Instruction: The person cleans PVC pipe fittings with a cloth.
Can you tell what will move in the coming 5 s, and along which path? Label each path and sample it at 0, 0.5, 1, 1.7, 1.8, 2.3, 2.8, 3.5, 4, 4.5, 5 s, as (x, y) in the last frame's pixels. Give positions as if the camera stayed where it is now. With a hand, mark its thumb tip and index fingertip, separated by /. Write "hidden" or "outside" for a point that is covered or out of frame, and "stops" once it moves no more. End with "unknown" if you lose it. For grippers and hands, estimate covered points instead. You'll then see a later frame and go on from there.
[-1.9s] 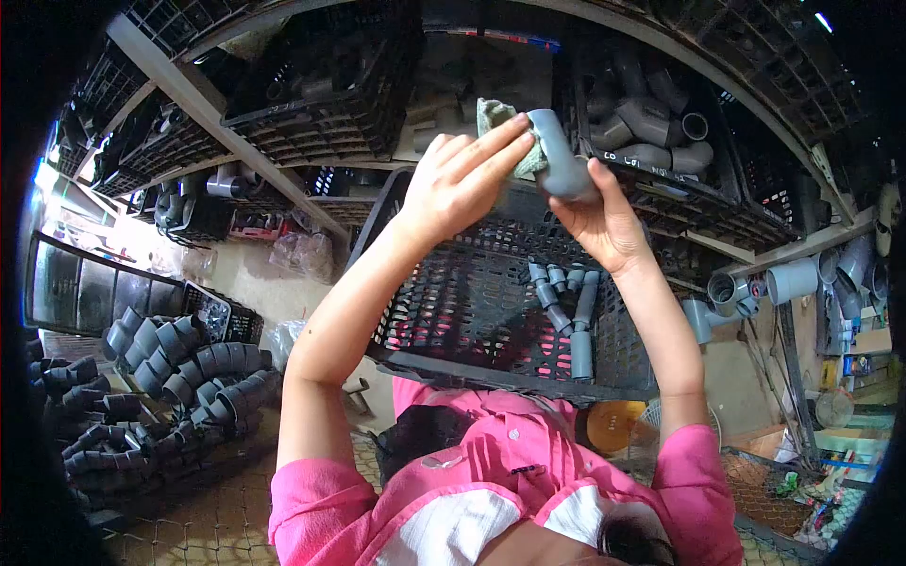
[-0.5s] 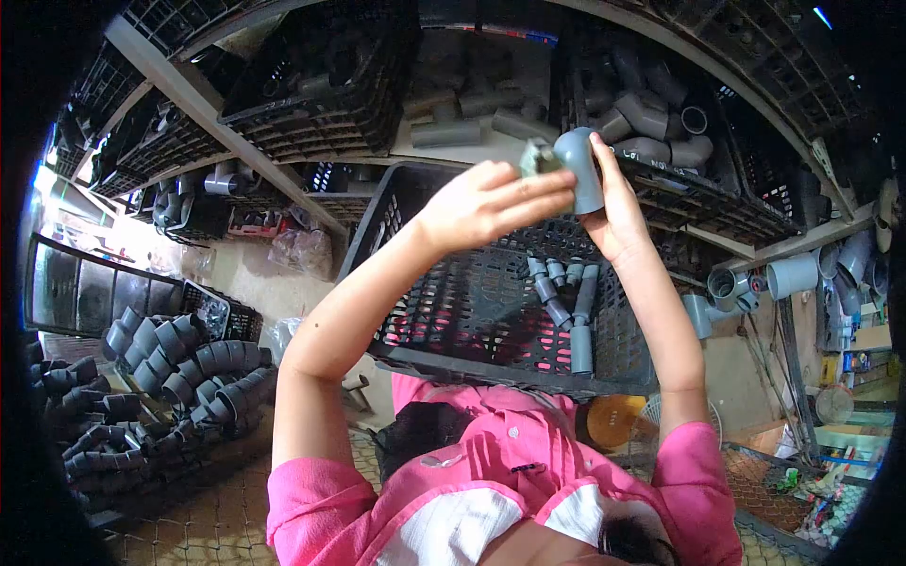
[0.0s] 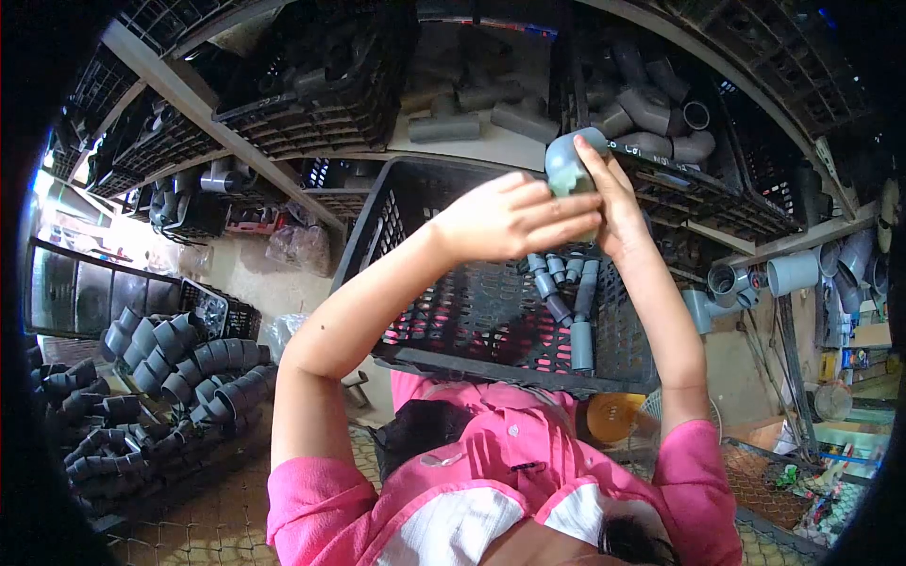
green cleaning cloth: (565, 180) (568, 178) (546, 155) (579, 198) (561, 185) (542, 179) (544, 153) (553, 169) (541, 170) (548, 182) (567, 201)
gray PVC elbow fitting: (572, 153) (596, 147) (587, 158) (578, 149) (579, 150) (569, 152) (550, 147) (550, 145) (557, 158) (557, 136) (572, 153)
left hand: (545, 227)/(593, 216) (525, 196)/(551, 123) (537, 185)/(524, 123) (531, 204)/(575, 182) (523, 193)/(564, 172) (511, 187)/(544, 168) (524, 191)/(549, 168) (517, 185)/(558, 160) (504, 172)/(548, 142) (512, 184)/(556, 163) (533, 216)/(573, 200)
right hand: (581, 140)/(572, 142) (591, 139)/(574, 140) (613, 134)/(574, 131) (588, 142)/(584, 114) (590, 144)/(582, 114) (561, 155)/(577, 135) (568, 150)/(574, 148) (574, 152)/(549, 155) (570, 162)/(547, 168) (569, 161)/(548, 147) (602, 134)/(546, 158)

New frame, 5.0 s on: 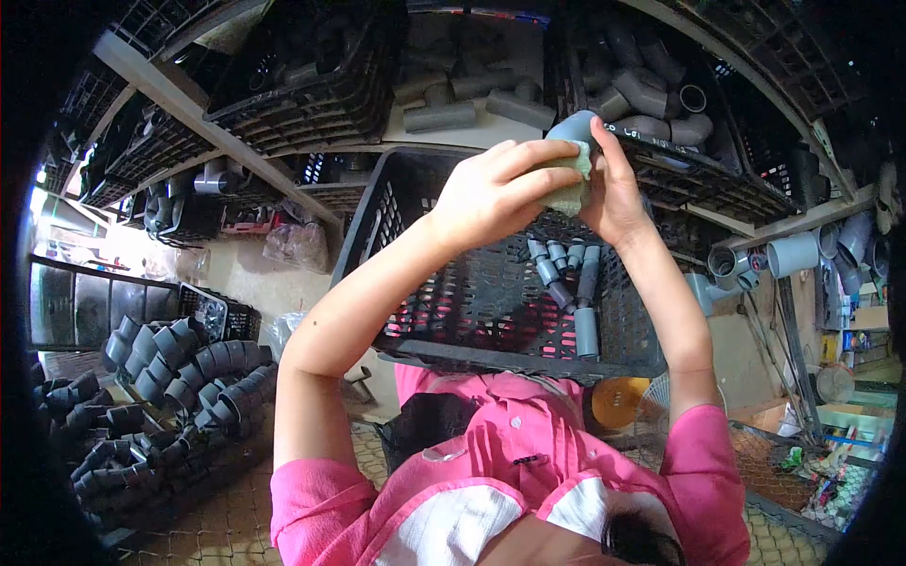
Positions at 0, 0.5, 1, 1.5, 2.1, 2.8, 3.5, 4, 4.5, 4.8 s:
green cleaning cloth: (569, 184) (580, 202) (587, 223) (583, 194) (571, 178) (573, 209) (566, 175) (550, 159) (574, 199) (570, 194)
gray PVC elbow fitting: (572, 136) (575, 148) (579, 154) (566, 157) (594, 183) (560, 157) (569, 196) (547, 193) (561, 151) (570, 140)
left hand: (535, 200)/(575, 183) (549, 214)/(582, 200) (550, 227)/(589, 221) (554, 221)/(595, 217) (532, 188)/(585, 162) (529, 204)/(584, 188) (534, 186)/(584, 153) (518, 171)/(568, 144) (535, 211)/(592, 198) (527, 192)/(589, 175)
right hand: (602, 117)/(546, 142) (596, 114)/(553, 151) (587, 121)/(544, 159) (576, 129)/(531, 151) (617, 117)/(548, 130) (609, 135)/(555, 126) (595, 125)/(535, 135) (585, 121)/(537, 125) (596, 124)/(551, 144) (597, 121)/(553, 136)

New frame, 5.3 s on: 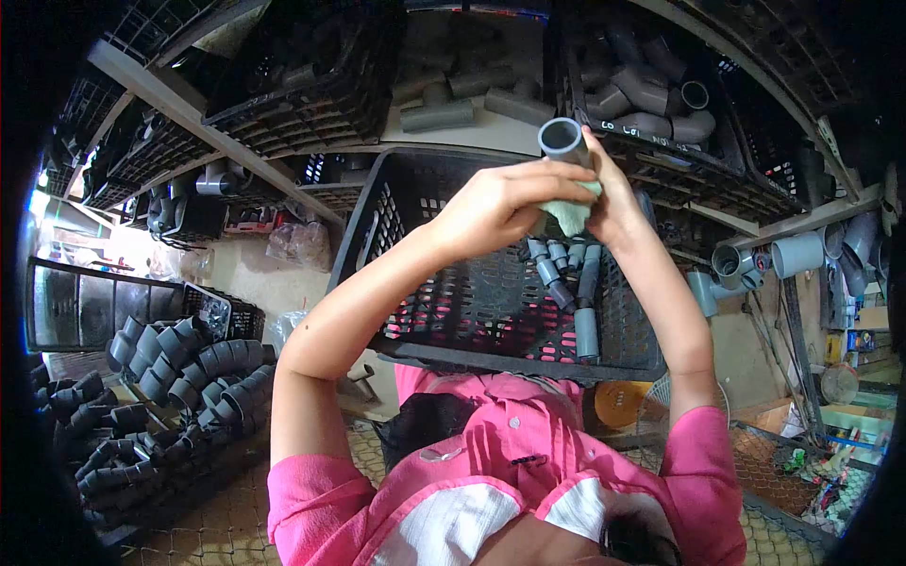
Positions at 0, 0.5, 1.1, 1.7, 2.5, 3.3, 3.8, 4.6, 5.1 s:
green cleaning cloth: (569, 209) (552, 204) (540, 192) (568, 218) (529, 161) (546, 174) (543, 172) (516, 163) (495, 152)
gray PVC elbow fitting: (565, 149) (574, 157) (582, 168) (589, 161) (577, 176) (565, 157) (573, 159) (557, 184) (531, 150)
left hand: (527, 209)/(587, 195) (526, 199)/(579, 189) (518, 192)/(565, 181) (532, 218)/(583, 212) (514, 177)/(552, 135) (520, 187)/(543, 157) (527, 185)/(534, 158) (512, 174)/(520, 146) (488, 163)/(500, 127)
right hand: (589, 124)/(552, 142) (589, 121)/(545, 141) (575, 147)/(546, 153) (574, 146)/(544, 150) (593, 116)/(554, 146) (569, 127)/(572, 145) (573, 135)/(576, 141) (529, 157)/(532, 155) (542, 175)/(535, 128)

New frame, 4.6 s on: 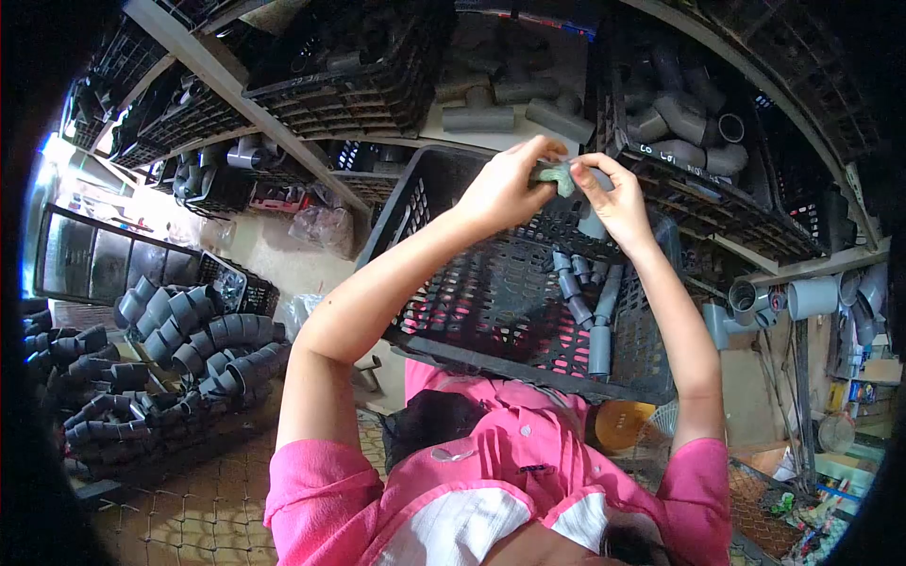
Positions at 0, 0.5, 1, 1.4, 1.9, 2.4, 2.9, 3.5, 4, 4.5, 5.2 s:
green cleaning cloth: (555, 175) (535, 162) (542, 151) (547, 151) (530, 117) (558, 165) (552, 155) (547, 146) (555, 127) (563, 136) (599, 182)
gray PVC elbow fitting: (592, 201) (571, 164) (579, 161) (584, 163) (603, 146) (613, 143) (615, 142) (613, 143) (612, 156) (598, 169) (590, 142)
left hand: (550, 185)/(560, 159) (528, 172)/(543, 138) (541, 166)/(537, 140) (547, 164)/(543, 128) (534, 134)/(522, 100) (547, 176)/(561, 139) (547, 167)/(558, 132) (546, 159)/(551, 127) (536, 146)/(545, 110) (532, 146)/(569, 122) (557, 191)/(607, 154)
right hand: (568, 171)/(570, 169) (578, 190)/(577, 144) (581, 185)/(581, 138) (581, 184)/(582, 137) (613, 146)/(616, 127) (618, 147)/(627, 123) (612, 149)/(628, 121) (607, 152)/(628, 119) (595, 155)/(615, 146) (625, 141)/(586, 134) (633, 139)/(592, 129)

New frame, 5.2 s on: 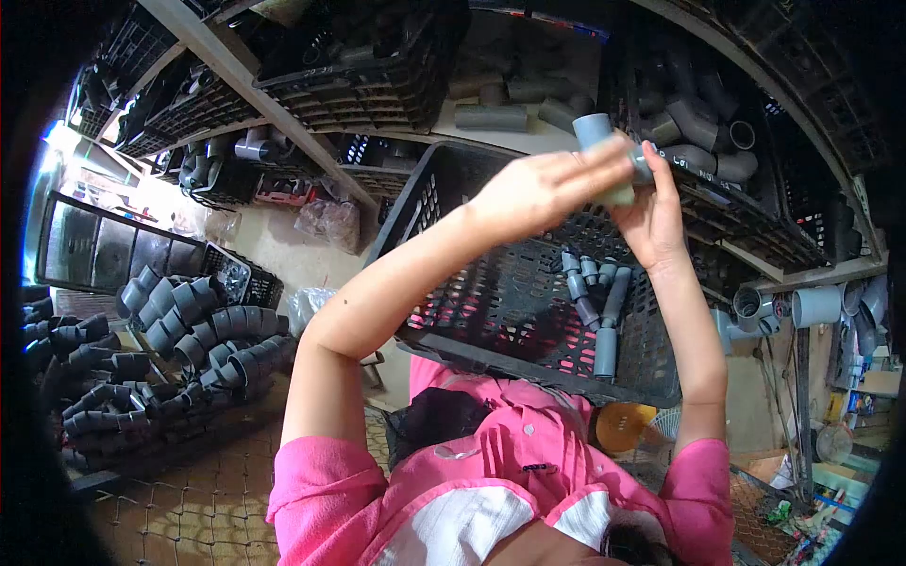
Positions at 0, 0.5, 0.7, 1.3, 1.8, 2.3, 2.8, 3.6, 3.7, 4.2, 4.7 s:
green cleaning cloth: (614, 184) (585, 144) (585, 145) (589, 178) (577, 158) (597, 173) (594, 163) (580, 153) (594, 163) (584, 155) (606, 199)
gray PVC elbow fitting: (606, 144) (628, 166) (620, 172) (606, 168) (610, 174) (612, 172) (611, 151) (608, 173) (614, 173) (615, 169) (613, 157)
left hand: (572, 192)/(624, 156) (545, 152)/(586, 112) (548, 159)/(583, 122) (573, 185)/(601, 150) (549, 167)/(582, 135) (574, 180)/(603, 150) (570, 189)/(594, 145) (553, 159)/(584, 129) (563, 174)/(598, 140) (559, 172)/(591, 133) (567, 199)/(621, 174)
right hand: (649, 143)/(608, 131) (607, 164)/(604, 131) (587, 182)/(601, 131) (582, 194)/(608, 124) (592, 192)/(608, 120) (601, 188)/(621, 147) (620, 169)/(620, 132) (596, 195)/(602, 130) (597, 195)/(605, 129) (600, 197)/(611, 125) (683, 142)/(612, 122)

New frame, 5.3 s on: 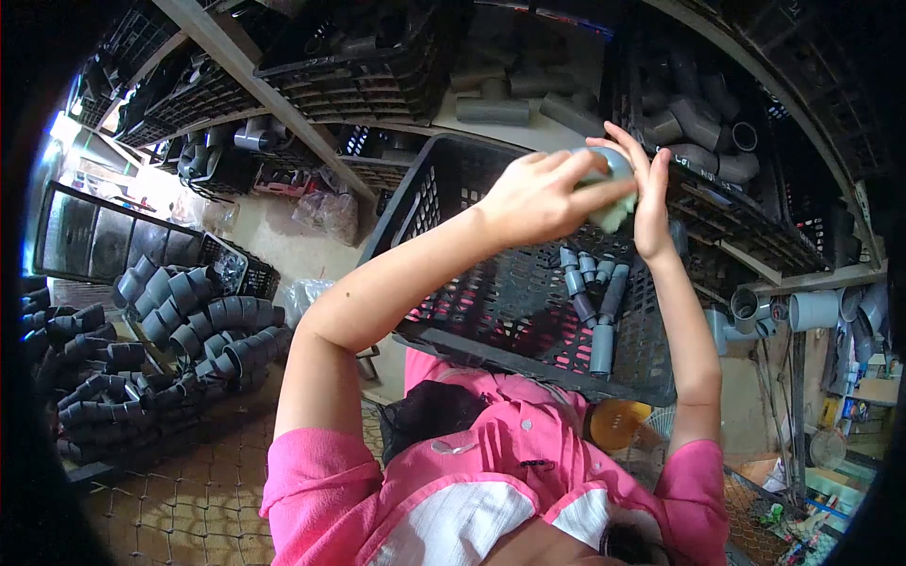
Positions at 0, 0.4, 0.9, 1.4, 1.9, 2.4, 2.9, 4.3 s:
green cleaning cloth: (612, 208) (602, 213) (487, 59) (484, 60) (495, 79) (535, 108) (539, 116) (584, 179)
gray PVC elbow fitting: (609, 164) (608, 196) (562, 144) (536, 118) hidden hidden hidden hidden
gray PVC pipe fitting: (602, 348) (602, 348) (602, 348) (602, 348) (602, 348) (602, 348) (602, 348) (596, 145)
bunch of small gray PVC fittings: (592, 283) (592, 283) (592, 283) (592, 283) (592, 283) (584, 289) (518, 252) (540, 242)
left hand: (583, 198)/(629, 183) (573, 206)/(623, 189) (470, 77)/(486, 45) (469, 76)/(480, 42) (470, 77)/(485, 39) (511, 101)/(533, 69) (517, 110)/(545, 79) (552, 174)/(597, 152)
right hand: (670, 148)/(605, 125) (648, 175)/(648, 120) (532, 127)/(535, 82) (524, 147)/(529, 92) (531, 161)/(540, 147) (562, 298)/(584, 282) (528, 254)/(524, 230) (608, 138)/(570, 145)

